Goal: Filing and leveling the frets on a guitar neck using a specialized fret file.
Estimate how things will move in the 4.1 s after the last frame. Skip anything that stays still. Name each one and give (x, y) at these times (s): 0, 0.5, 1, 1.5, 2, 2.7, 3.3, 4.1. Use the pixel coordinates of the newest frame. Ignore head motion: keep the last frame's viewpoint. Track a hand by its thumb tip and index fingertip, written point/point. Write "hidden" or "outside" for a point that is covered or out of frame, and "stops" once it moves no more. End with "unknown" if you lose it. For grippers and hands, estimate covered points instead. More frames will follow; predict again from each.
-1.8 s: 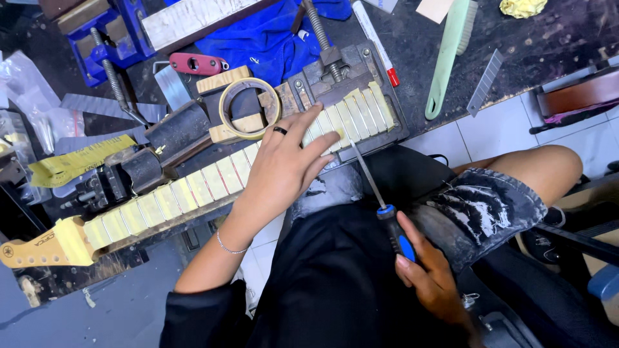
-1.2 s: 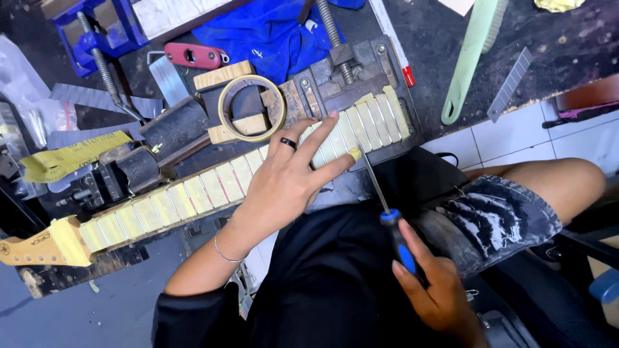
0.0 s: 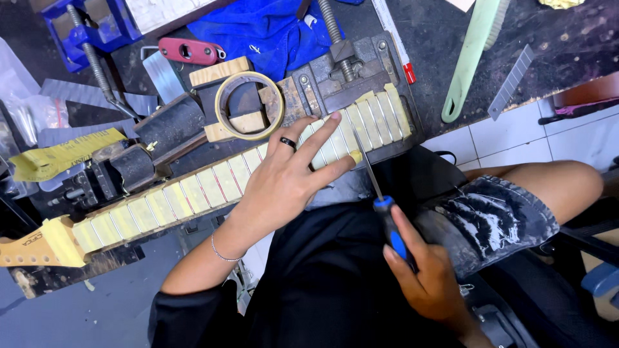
fret file with blue and black handle: (382, 201) (377, 192) (377, 188) (376, 181) (373, 176) (383, 201) (373, 179) (375, 175)
left hand: (329, 163)/(348, 161) (331, 164)/(349, 158) (329, 164)/(349, 157) (327, 161)/(350, 153) (336, 160)/(346, 147) (336, 160)/(344, 139) stops
right hand: (387, 253)/(392, 210) (380, 244)/(387, 201) (381, 241)/(387, 196) (384, 233)/(385, 189) (381, 230)/(382, 184) (392, 258)/(395, 207) (380, 234)/(385, 183) (386, 229)/(385, 181)

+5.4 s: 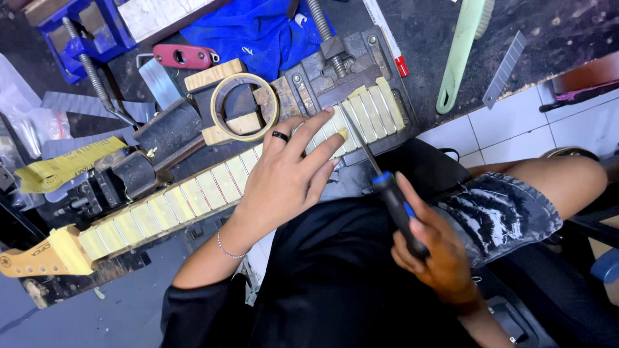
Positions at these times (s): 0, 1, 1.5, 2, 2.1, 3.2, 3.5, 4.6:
fret file with blue and black handle: (381, 178) (392, 205) (393, 216) (387, 211) (376, 181) (385, 186) (384, 216) (371, 185)
left hand: (332, 159)/(339, 138) (333, 157)/(339, 146) (323, 156)/(341, 154) (323, 160)/(345, 153) (333, 159)/(345, 151) (330, 162)/(344, 151) (328, 160)/(343, 155) (328, 160)/(340, 150)
right hand: (412, 222)/(397, 177) (423, 248)/(408, 207) (413, 262)/(408, 220) (395, 260)/(400, 222) (390, 231)/(387, 192) (402, 235)/(400, 188) (393, 260)/(392, 232) (380, 227)/(382, 194)

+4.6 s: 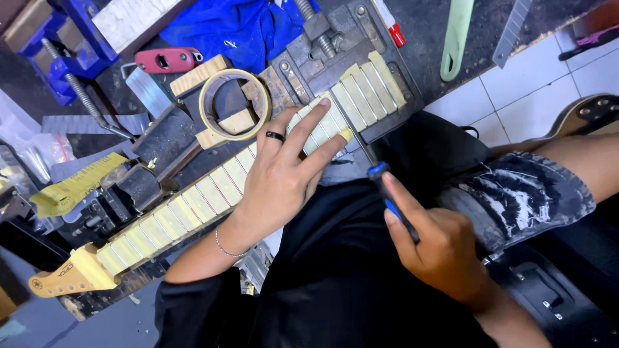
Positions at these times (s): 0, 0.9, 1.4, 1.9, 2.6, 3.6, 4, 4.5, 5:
fret file with blue and black handle: (376, 169) (389, 187) (399, 188) (383, 176) (379, 169) (400, 205) (389, 193) (370, 163) (378, 183)
right hand: (391, 212)/(389, 178) (404, 237)/(405, 199) (414, 238)/(416, 200) (399, 220)/(397, 187) (395, 216)/(394, 180) (419, 250)/(417, 215) (399, 235)/(398, 205) (384, 209)/(382, 174) (389, 228)/(388, 197)

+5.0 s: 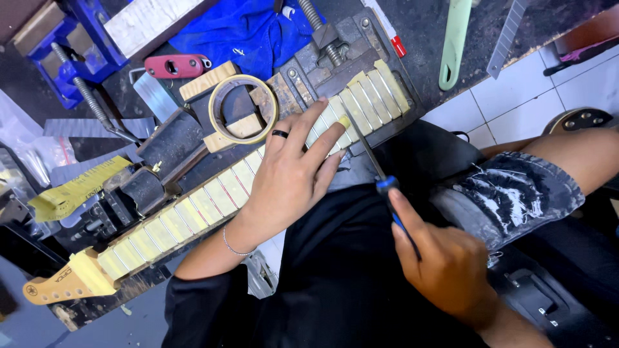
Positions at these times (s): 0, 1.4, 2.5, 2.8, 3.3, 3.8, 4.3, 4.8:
fret file with blue and black handle: (385, 182) (373, 158) (372, 155) (382, 168) (374, 158) (387, 160) (384, 160) (396, 185)
right hand: (396, 225)/(394, 195) (386, 202)/(386, 166) (386, 201)/(384, 163) (395, 216)/(396, 176) (389, 204)/(387, 166) (415, 206)/(399, 165) (405, 207)/(399, 166) (417, 233)/(413, 192)

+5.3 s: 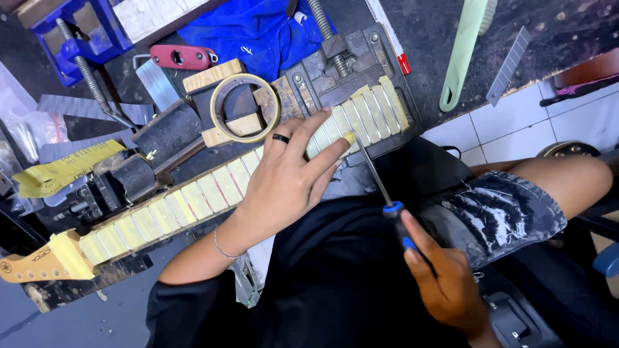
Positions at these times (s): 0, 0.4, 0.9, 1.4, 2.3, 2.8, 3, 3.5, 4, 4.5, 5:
fret file with blue and black handle: (392, 207) (393, 200) (386, 179) (376, 162) (417, 178) (430, 181) (426, 178) (418, 175) (402, 170) (385, 170) (378, 170)
left hand: (335, 156)/(344, 140) (334, 156)/(343, 141) (335, 156)/(343, 139) (335, 161)/(341, 140) (337, 168)/(338, 133) (334, 170)/(332, 126) stops
right hand: (409, 256)/(404, 216) (421, 243)/(408, 204) (412, 220)/(399, 180) (400, 208)/(393, 163) (431, 219)/(433, 179) (438, 226)/(448, 186) (432, 222)/(444, 184) (427, 221)/(436, 179) (417, 215)/(422, 171) (405, 212)/(405, 169) (401, 210)/(397, 169)

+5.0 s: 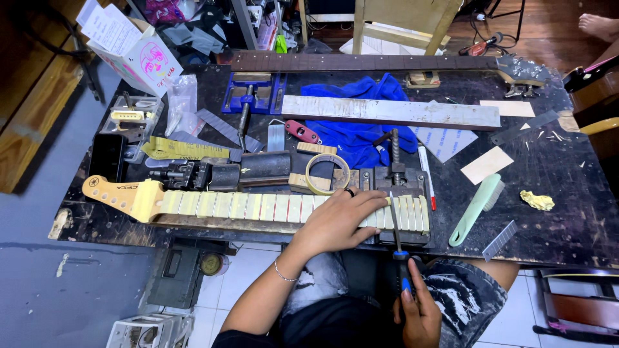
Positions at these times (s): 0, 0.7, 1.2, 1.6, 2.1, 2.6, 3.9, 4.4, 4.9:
fret file with blue and black handle: (399, 253) (397, 253) (398, 253) (408, 256) (421, 263) (420, 271) (398, 288) (401, 294) (402, 283)
left hand: (375, 231)/(387, 203) (375, 231)/(385, 205) (375, 231)/(385, 205) (375, 231)/(385, 206) (379, 230)/(388, 203) (378, 229)/(395, 198) (381, 226)/(390, 220) stops
right hand: (406, 289)/(412, 260) (404, 289)/(411, 259) (403, 289)/(411, 259) (414, 292)/(421, 263) (425, 299)/(432, 272) (426, 312)/(434, 283) (396, 331)/(407, 297) (402, 335)/(410, 302) (400, 324)/(411, 292)

